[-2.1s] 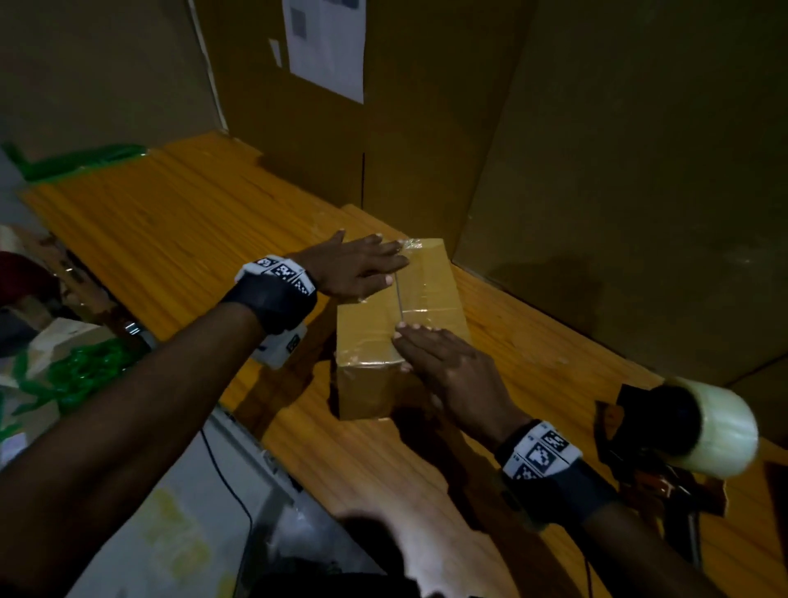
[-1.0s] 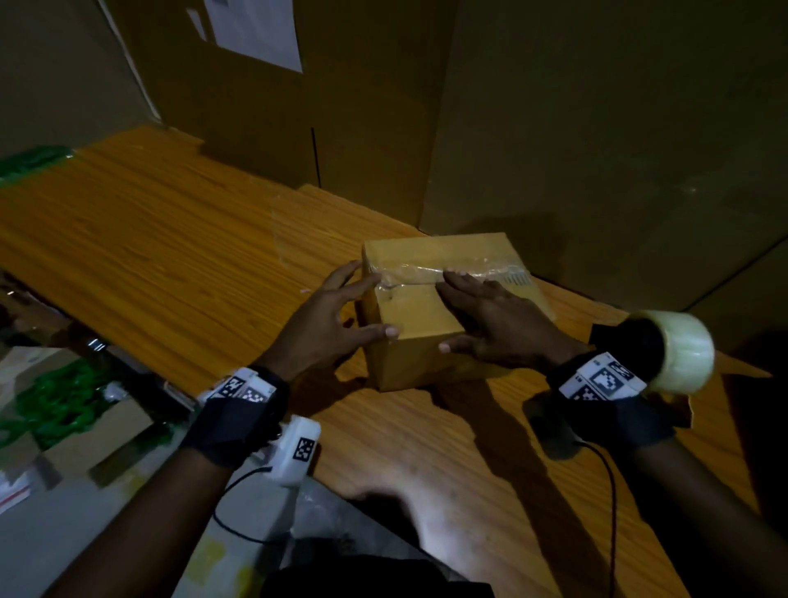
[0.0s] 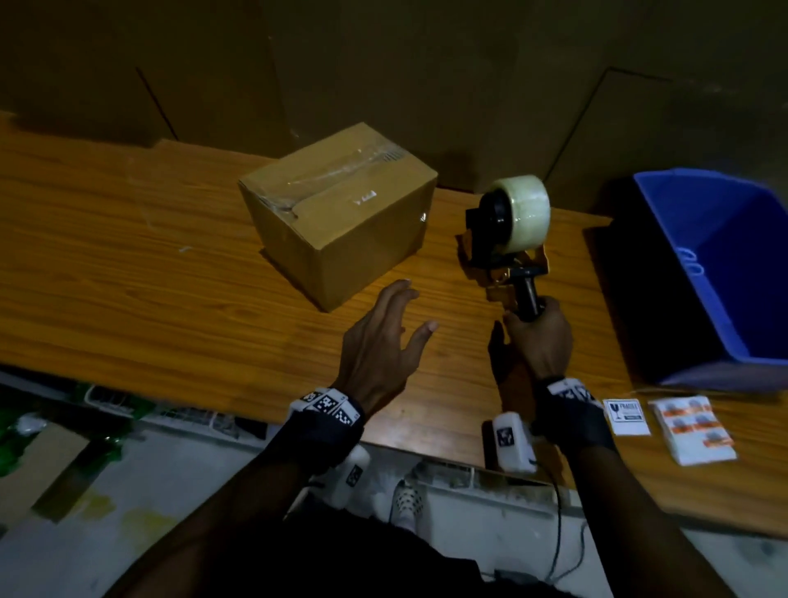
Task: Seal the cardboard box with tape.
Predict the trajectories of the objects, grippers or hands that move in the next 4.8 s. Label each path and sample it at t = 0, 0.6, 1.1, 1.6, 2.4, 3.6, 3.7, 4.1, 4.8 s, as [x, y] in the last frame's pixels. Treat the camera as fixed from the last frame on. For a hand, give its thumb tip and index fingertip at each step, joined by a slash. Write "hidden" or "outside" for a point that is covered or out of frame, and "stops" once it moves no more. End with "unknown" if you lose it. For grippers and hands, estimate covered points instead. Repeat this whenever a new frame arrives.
tape dispenser with clear tape roll: [511, 240] [513, 227] [554, 179] [519, 138] [517, 108] [379, 201] [371, 206] [358, 217] [363, 217]
left hand: [434, 322]/[420, 296] [427, 299]/[412, 276] [448, 245]/[438, 191] [407, 216]/[412, 196] [377, 194]/[363, 180] [228, 159]/[194, 137] [227, 159]/[195, 138] [234, 166]/[209, 146] [265, 207]/[282, 177]
right hand: [506, 313]/[528, 306] [514, 280]/[513, 288] [538, 262]/[525, 264] [502, 234]/[488, 240] [494, 214]/[478, 217] [390, 299]/[376, 294] [385, 305]/[371, 295] [377, 308]/[363, 303] [388, 309]/[372, 300]

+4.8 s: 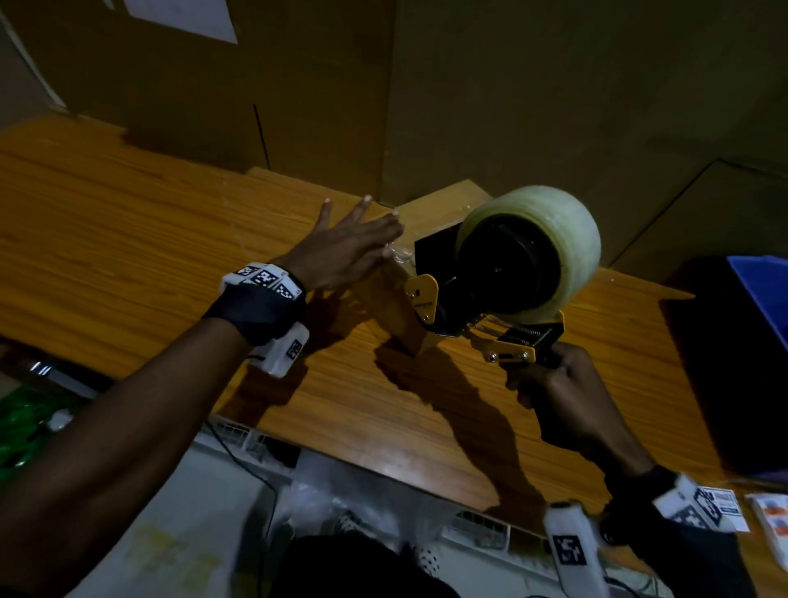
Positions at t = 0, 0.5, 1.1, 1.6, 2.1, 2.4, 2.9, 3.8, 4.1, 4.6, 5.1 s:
cardboard box: [421, 256] [421, 256] [438, 262] [448, 263] [453, 264] [456, 256] [456, 256] [450, 243] [453, 249] [453, 257] [458, 260]
tape dispenser with clear tape roll: [511, 284] [527, 291] [556, 328] [529, 358] [577, 313] [557, 302] [576, 290] stops
left hand: [387, 254]/[400, 226] [402, 250]/[406, 231] [441, 290]/[432, 247] [440, 289]/[428, 245] [451, 291]/[435, 250] [456, 280]/[441, 242] [442, 274]/[431, 235] [407, 257]/[391, 203] [426, 270]/[391, 219] [428, 281]/[402, 230] [446, 292]/[417, 251]
right hand: [515, 372]/[503, 363] [536, 373]/[529, 373] [560, 408]/[557, 404] [533, 431]/[533, 443] [576, 371]/[576, 386] [551, 356]/[551, 366] [518, 305]/[528, 305] [423, 300]/[449, 263] [450, 298]/[465, 269] [463, 299]/[479, 275] [482, 306]/[494, 271]

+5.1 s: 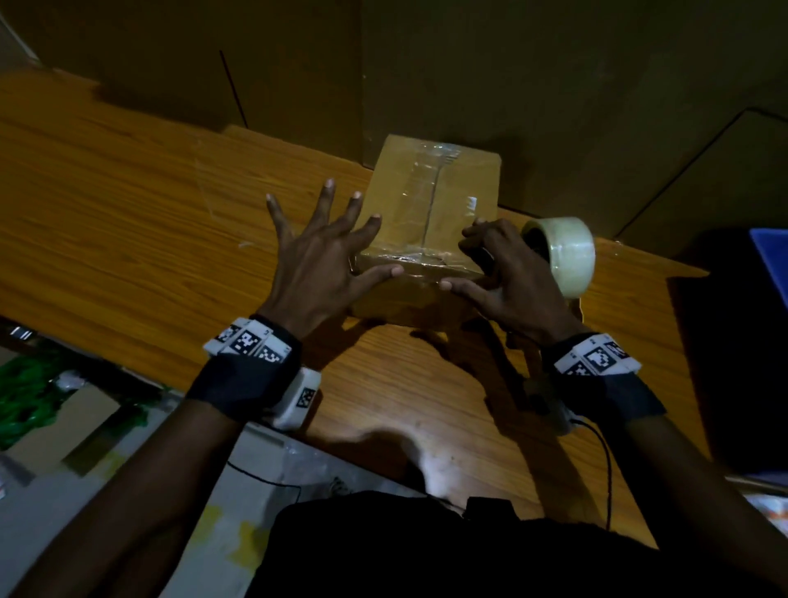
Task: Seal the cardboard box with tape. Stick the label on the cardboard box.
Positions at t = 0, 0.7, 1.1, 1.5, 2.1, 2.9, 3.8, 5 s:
cardboard box: [428, 229] [407, 229] [409, 228] [410, 228] [407, 227] [371, 222] [374, 225] [343, 204]
left hand: [402, 266]/[378, 218] [372, 258]/[381, 238] [363, 276]/[381, 229] [376, 273]/[380, 230] [389, 269]/[386, 228] [313, 240]/[327, 208] [335, 194]/[305, 149] [524, 398]/[523, 374]
right hand: [444, 282]/[465, 242] [413, 268]/[442, 231] [416, 268]/[443, 222] [421, 263]/[444, 219] [442, 260]/[438, 232] [403, 273]/[396, 260] [386, 196]/[408, 162] [607, 432]/[611, 409]

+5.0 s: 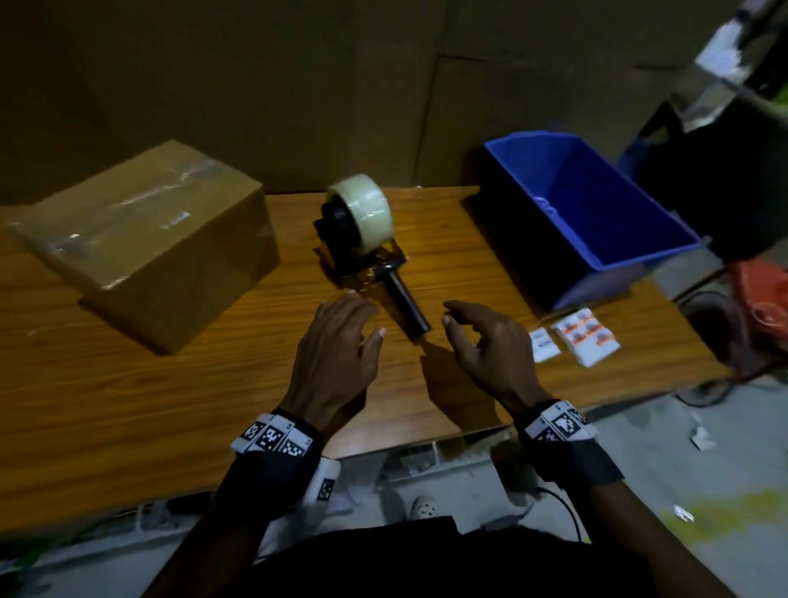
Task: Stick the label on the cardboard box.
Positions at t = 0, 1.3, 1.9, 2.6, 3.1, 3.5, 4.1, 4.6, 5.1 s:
white fragile label: [543, 344] [561, 340] [556, 340] [545, 323] [451, 316] [401, 304] [413, 262] [428, 268] [438, 266]
left hand: [381, 330]/[375, 313] [547, 362]/[527, 340] [547, 363]/[529, 337] [518, 339]/[501, 305] [418, 313]/[403, 294] [376, 305]/[364, 281] [398, 281]/[399, 272] [409, 282]/[417, 272] [412, 283]/[410, 270]
right hand: [447, 322]/[444, 306] [550, 345]/[555, 342] [545, 344]/[543, 327] [542, 310]/[536, 309] [447, 305]/[440, 302] [403, 292]/[397, 286] [410, 273]/[405, 264] [420, 278]/[411, 269] [436, 261]/[433, 255]

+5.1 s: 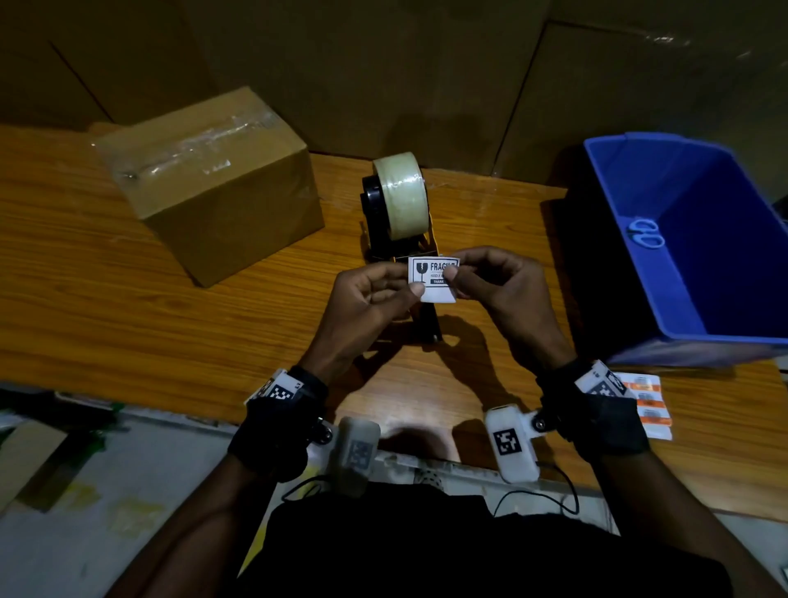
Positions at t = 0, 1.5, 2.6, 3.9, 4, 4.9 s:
left hand: [416, 287]/[420, 273] [414, 266]/[408, 244] [419, 271]/[419, 249] [415, 267]/[397, 277] stops
right hand: [450, 270]/[448, 262] [454, 263]/[456, 266] [446, 262]/[445, 259] [436, 280]/[433, 267] [438, 279]/[435, 267] [470, 268]/[465, 276]

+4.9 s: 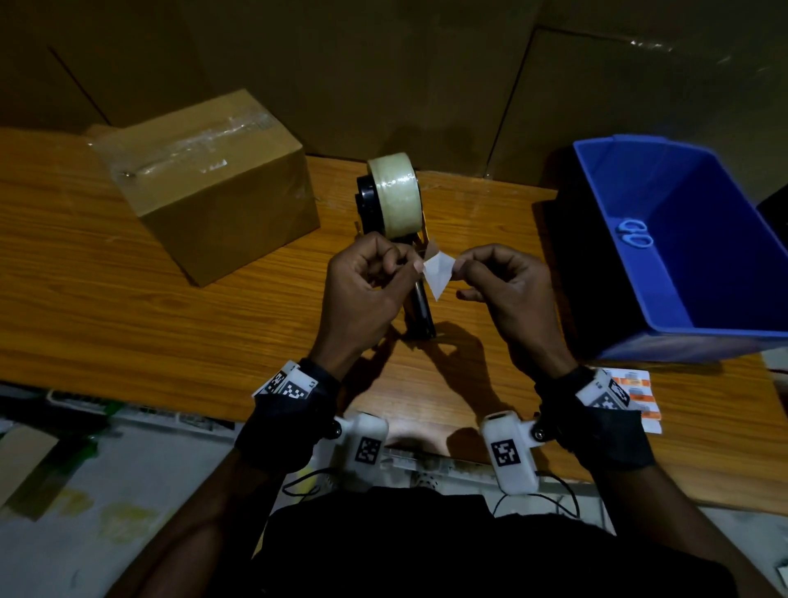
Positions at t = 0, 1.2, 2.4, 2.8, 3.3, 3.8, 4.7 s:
white fragile label: [440, 274] [527, 314] [260, 234] [211, 221] [207, 222] [204, 217] [203, 217]
white label backing paper: [428, 253] [491, 338] hidden [458, 332] stops
left hand: [410, 264]/[393, 274] [472, 330]/[470, 308] [243, 260]/[246, 257] [154, 237]/[133, 213] [178, 227]/[159, 177] [177, 217]/[159, 177] [184, 220]/[161, 180]
right hand: [462, 263]/[457, 270] [555, 312]/[548, 320] [282, 236]/[281, 231] [225, 221]/[227, 221] [218, 223]/[222, 217] [214, 218]/[216, 216] [214, 195]/[235, 165]

